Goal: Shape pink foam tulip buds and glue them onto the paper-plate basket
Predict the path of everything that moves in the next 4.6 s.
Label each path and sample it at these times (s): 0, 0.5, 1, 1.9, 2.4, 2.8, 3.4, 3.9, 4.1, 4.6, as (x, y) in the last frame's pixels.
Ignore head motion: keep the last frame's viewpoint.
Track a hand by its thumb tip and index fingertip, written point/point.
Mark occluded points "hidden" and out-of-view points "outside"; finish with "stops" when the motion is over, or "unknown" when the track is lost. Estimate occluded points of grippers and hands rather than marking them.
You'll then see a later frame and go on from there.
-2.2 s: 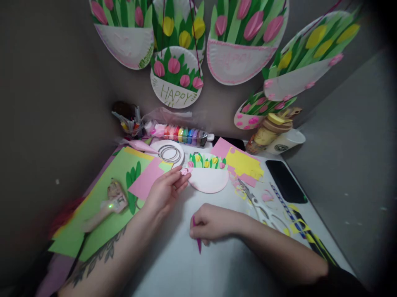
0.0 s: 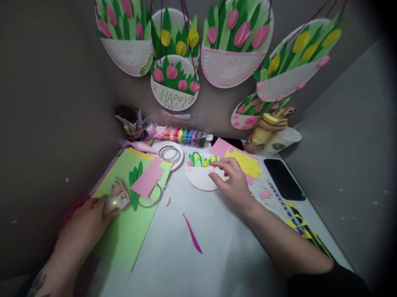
pink hot glue gun: (115, 200) (102, 202) (132, 192) (196, 171) (198, 175) stops
small pink foam flower: (212, 169) (211, 169) (234, 155) (221, 160) (218, 163) stops
left hand: (117, 207)/(111, 202) (100, 212)/(99, 201) unknown
right hand: (212, 172)/(210, 165) (212, 171)/(210, 165) (232, 157)/(232, 151) (220, 159)/(219, 160) (217, 160)/(218, 164) stops

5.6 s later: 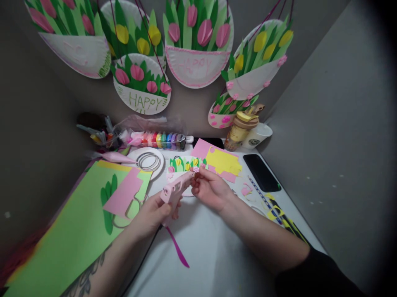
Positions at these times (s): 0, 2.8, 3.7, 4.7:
pink hot glue gun: (174, 189) (101, 173) stops
small pink foam flower: (196, 169) (177, 188) stops
left hand: (173, 204)/(180, 203) (98, 175)/(109, 169) stops
right hand: (195, 167)/(193, 169) (184, 183)/(177, 185) (186, 189)/(178, 189) (186, 190)/(177, 188)

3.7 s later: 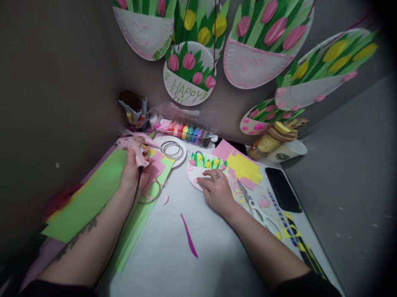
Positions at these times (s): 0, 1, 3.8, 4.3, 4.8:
right hand: (205, 184)/(197, 181) (205, 184)/(197, 180) (208, 178)/(199, 177) (205, 183)/(195, 184) (222, 173)/(218, 163)

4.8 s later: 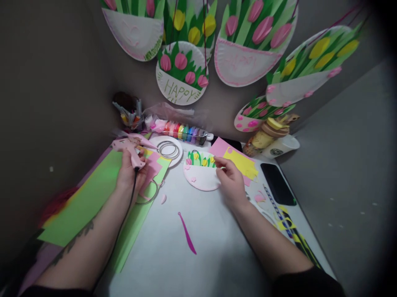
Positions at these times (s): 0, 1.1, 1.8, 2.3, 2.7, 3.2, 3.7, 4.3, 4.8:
pink hot glue gun: (129, 148) (128, 149) (128, 149) (124, 133) (132, 171) (122, 174) (118, 180) (115, 192) (115, 196)
small pink foam clay lump: (164, 199) (164, 199) (164, 199) (164, 199) (164, 199) (165, 197) (167, 195) (166, 203) (175, 204)
left hand: (125, 150)/(137, 147) (124, 150)/(137, 146) (123, 150)/(135, 147) (128, 144)/(133, 147) (137, 179)/(131, 167) (127, 181)/(119, 174) (122, 185)/(114, 181) (119, 195)/(110, 190) (175, 204)/(178, 207)
right hand: (218, 170)/(213, 160) (203, 186)/(195, 183) (205, 183)/(198, 178) (245, 165)/(250, 161) (186, 205)/(183, 210) (169, 203)/(162, 202) (169, 201)/(165, 200) (170, 206)/(162, 205) (173, 206)/(171, 205)

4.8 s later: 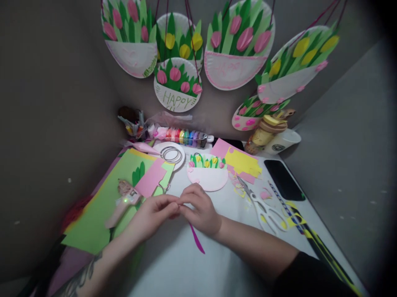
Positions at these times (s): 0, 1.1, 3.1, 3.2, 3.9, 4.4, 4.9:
small pink foam clay lump: (179, 204) (171, 196) stops
white cup with green logo: (284, 143) (283, 141) hidden hidden (207, 250) (206, 247) (206, 245)
left hand: (180, 204)/(183, 207) (173, 198)/(173, 197) (172, 196)/(168, 196) stops
right hand: (178, 206)/(176, 205) (271, 147)/(290, 143) unknown

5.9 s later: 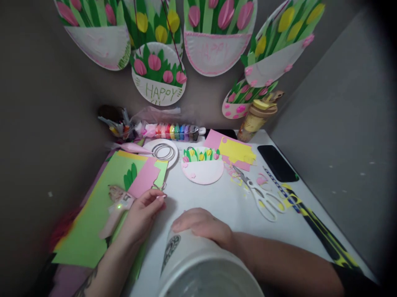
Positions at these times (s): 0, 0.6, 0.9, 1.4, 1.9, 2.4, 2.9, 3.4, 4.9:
small pink foam clay lump: (164, 196) (171, 199) (173, 191) (179, 188) (178, 187) (179, 188) (178, 189) (178, 193) (177, 187)
white cup with green logo: (202, 268) (163, 293) stops
left hand: (166, 197)/(163, 195) (172, 198)/(171, 196) (173, 190)/(173, 194) (179, 185)/(180, 188) (178, 186)/(176, 186) (178, 186)/(176, 186) (179, 187)/(174, 188) (178, 191)/(175, 192) (174, 184)/(178, 181)
right hand: (183, 291)/(186, 239) (190, 291)/(156, 275) (181, 195)/(175, 191) (182, 185)/(178, 189) (182, 185)/(179, 189) (182, 188)/(175, 188) (181, 188)/(174, 188) (183, 190)/(180, 194) (180, 188)/(182, 188)

